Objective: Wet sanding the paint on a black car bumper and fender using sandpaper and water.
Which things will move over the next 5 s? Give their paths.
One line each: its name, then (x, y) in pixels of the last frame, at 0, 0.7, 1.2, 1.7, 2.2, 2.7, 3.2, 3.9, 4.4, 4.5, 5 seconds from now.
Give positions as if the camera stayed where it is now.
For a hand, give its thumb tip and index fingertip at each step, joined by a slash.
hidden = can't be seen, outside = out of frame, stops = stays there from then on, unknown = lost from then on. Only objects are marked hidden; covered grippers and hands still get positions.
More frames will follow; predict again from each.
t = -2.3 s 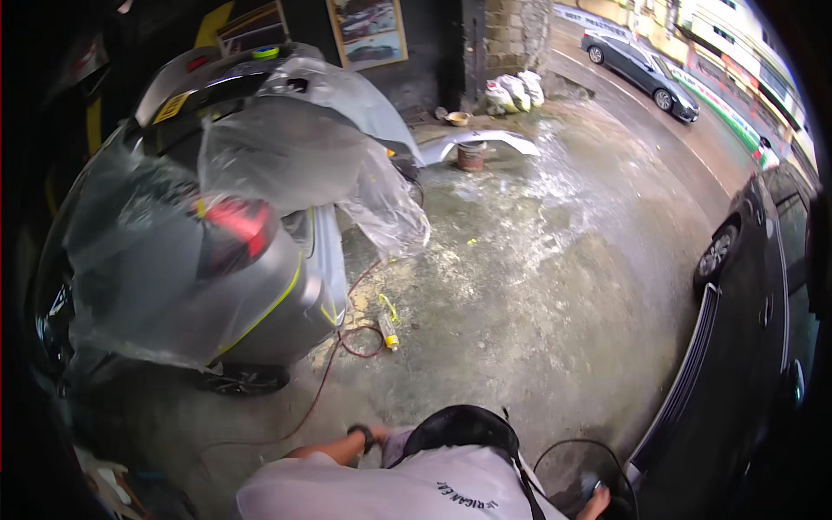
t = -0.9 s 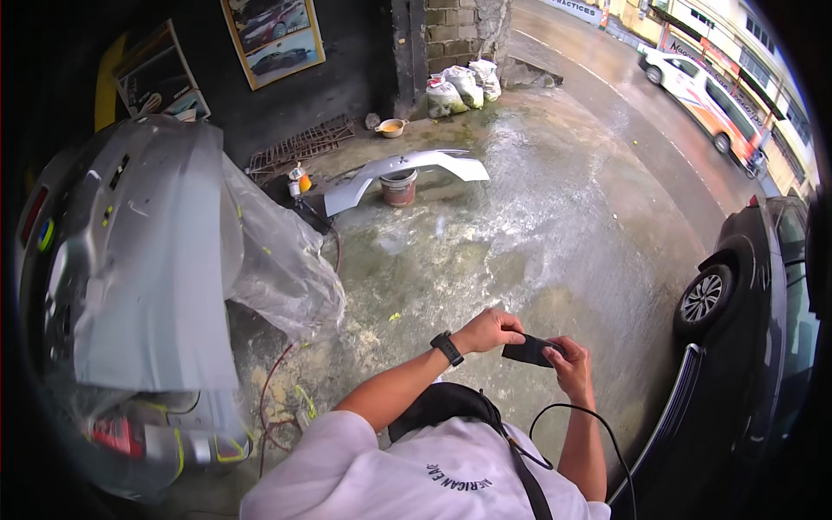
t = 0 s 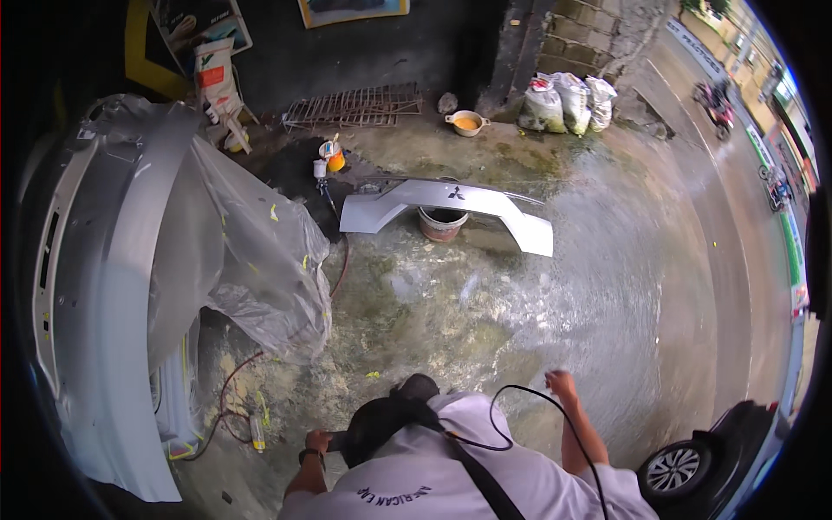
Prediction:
gray sandpaper sheet: (337, 441) (415, 460) hidden hidden (546, 407) (530, 433) outside outside outside outside outside
green and black sponge: hidden hidden hidden (461, 230) (463, 222) (435, 238) (349, 457) outside outside outside outside
left hand: (330, 431)/(329, 431) (412, 461)/(404, 461) (521, 454)/(516, 466) (531, 434)/(529, 442) (537, 412)/(536, 417) (529, 444)/(529, 449) outside outside outside outside outside
right hand: (547, 370)/(546, 378) (454, 234)/(455, 233) (445, 233)/(444, 231) (455, 223)/(461, 231) (462, 211)/(466, 216) (415, 228)/(418, 237) (332, 459)/(336, 459) outside outside outside outside

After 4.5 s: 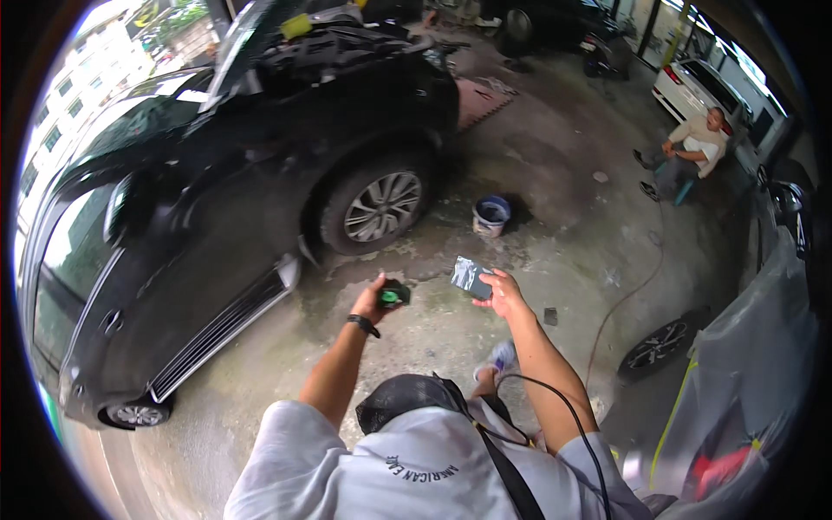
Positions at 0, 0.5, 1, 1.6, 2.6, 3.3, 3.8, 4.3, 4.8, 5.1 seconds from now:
gray sandpaper sheet: (471, 277) (544, 206) (529, 184) (514, 160) (478, 143) (472, 149) hidden hidden hidden hidden
green and black sponge: (393, 295) (426, 247) (478, 213) (493, 219) hidden hidden hidden (453, 98) hidden hidden
blue and white water bucket: (490, 216) (490, 216) (490, 216) (487, 220) (473, 202) (467, 195) (473, 187) (487, 166) stops
left hand: (385, 272)/(396, 279) (417, 229)/(420, 234) (475, 206)/(471, 205) (505, 216)/(502, 225) (479, 193)/(478, 195) (481, 190)/(478, 187) (482, 189)/(479, 187) (453, 99)/(452, 92) (448, 75)/(443, 66) (443, 72)/(440, 62)
right hand: (480, 273)/(484, 266) (546, 198)/(548, 197) (529, 178)/(524, 171) (514, 156)/(513, 157) (479, 141)/(475, 139) (474, 148)/(471, 148) (479, 164)/(478, 168) (477, 191)/(474, 191) (482, 182)/(481, 184) (479, 179)/(476, 180)

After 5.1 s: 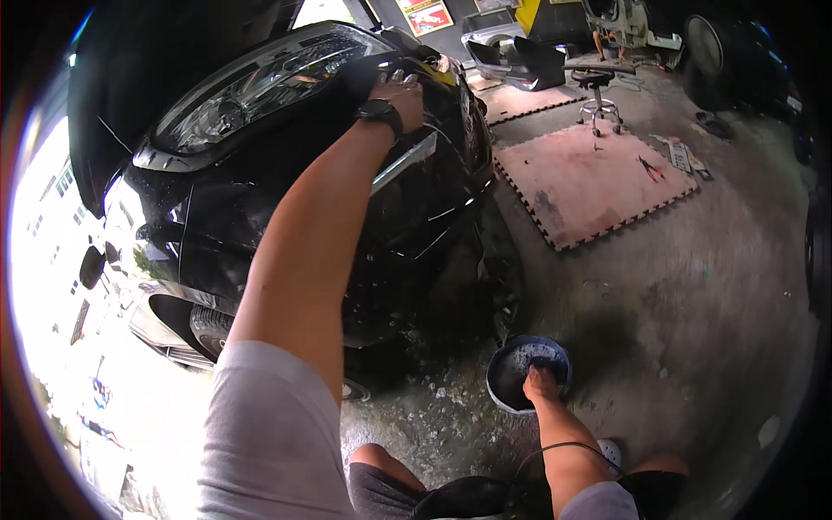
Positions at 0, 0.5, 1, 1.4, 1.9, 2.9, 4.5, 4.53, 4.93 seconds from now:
gray sandpaper sheet: hidden hidden hidden (382, 131) (356, 126) (315, 139) (164, 197) (165, 200) (205, 206)
left hand: (414, 106)/(415, 80) (497, 361)/(504, 352) (282, 256)/(280, 240) (230, 205)/(194, 174) (232, 206)/(196, 174) (235, 210)/(199, 180) (323, 321)/(297, 312) (331, 332)/(309, 328) (377, 325)/(364, 332)
right hand: (530, 378)/(529, 374) (536, 364)/(538, 360) (482, 230)/(478, 211) (389, 164)/(366, 126) (366, 157)/(347, 117) (338, 169)/(316, 130) (184, 189)/(199, 191) (181, 196)/(197, 197) (223, 198)/(234, 196)

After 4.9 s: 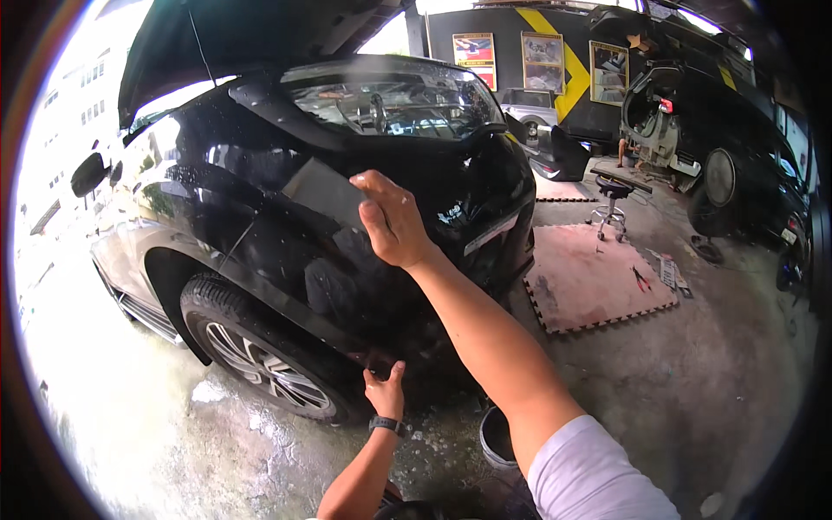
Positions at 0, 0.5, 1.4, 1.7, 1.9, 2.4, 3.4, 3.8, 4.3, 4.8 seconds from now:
gray sandpaper sheet: (325, 192) (267, 164) hidden hidden hidden (486, 182) (437, 177) (468, 172) (407, 175) (436, 181)
left hand: (401, 360)/(380, 363) (393, 362)/(374, 366) (489, 419)/(489, 417) (501, 448)/(496, 447) (506, 444)/(501, 442) (437, 248)/(431, 192) (390, 246)/(357, 181) (376, 259)/(352, 199) unknown
right hand: (365, 198)/(358, 197) (295, 145)/(294, 161) (514, 422)/(507, 416) (506, 444)/(504, 441) (520, 447)/(517, 445) (482, 208)/(485, 178) (448, 201)/(443, 161) (451, 200)/(452, 159) (413, 205)/(416, 161) (418, 200)/(426, 160)

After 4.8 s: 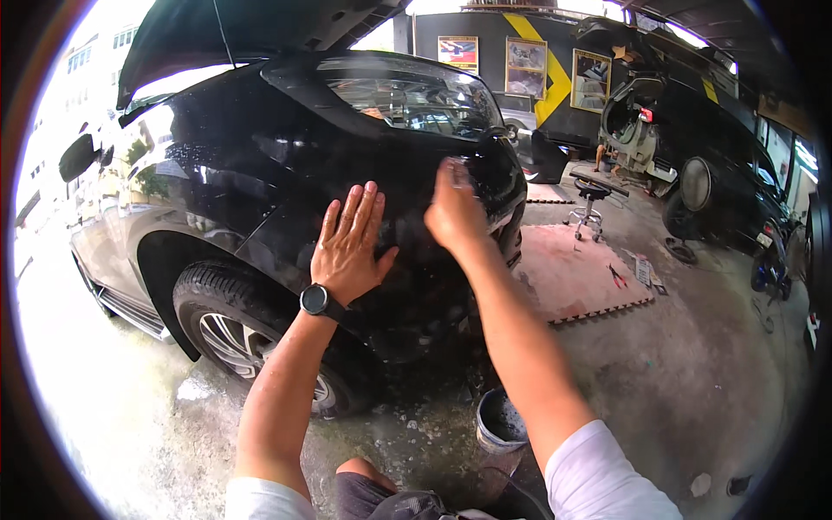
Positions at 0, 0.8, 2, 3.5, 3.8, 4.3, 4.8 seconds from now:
gray sandpaper sheet: (455, 173) (458, 168) (494, 164) (472, 196) (473, 201) (506, 197) (501, 207)
right hand: (438, 190)/(447, 153) (459, 189)/(461, 157) (486, 185)/(486, 154) (477, 220)/(475, 182) (482, 223)/(479, 186) (495, 218)/(499, 183) (499, 224)/(502, 192)

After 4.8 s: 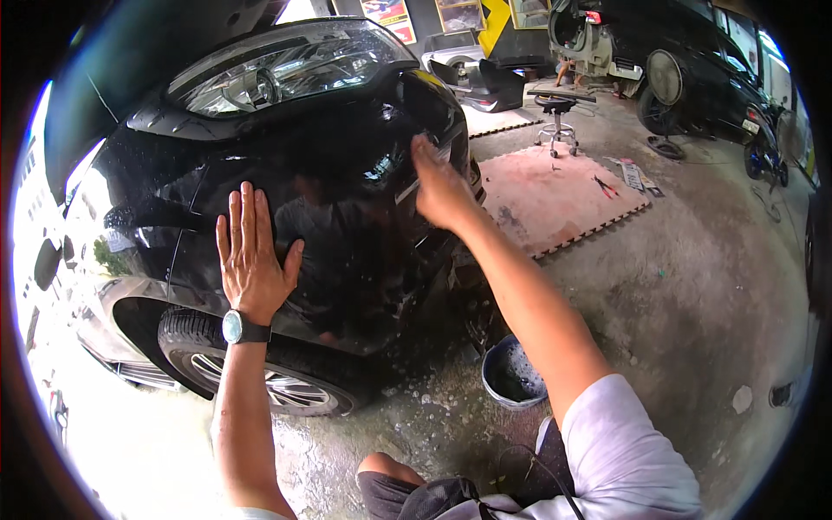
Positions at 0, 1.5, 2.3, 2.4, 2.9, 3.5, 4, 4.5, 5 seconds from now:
gray sandpaper sheet: (426, 151) (372, 174) (403, 110) (367, 152) (378, 110) (369, 113) (359, 122) (339, 138) (393, 120)
right hand: (430, 170)/(422, 133) (384, 193)/(374, 146) (393, 150)/(384, 110) (384, 168)/(360, 122) (378, 143)/(361, 104) (369, 147)/(355, 105) (368, 152)/(347, 110) (356, 171)/(324, 126) (396, 157)/(378, 113)

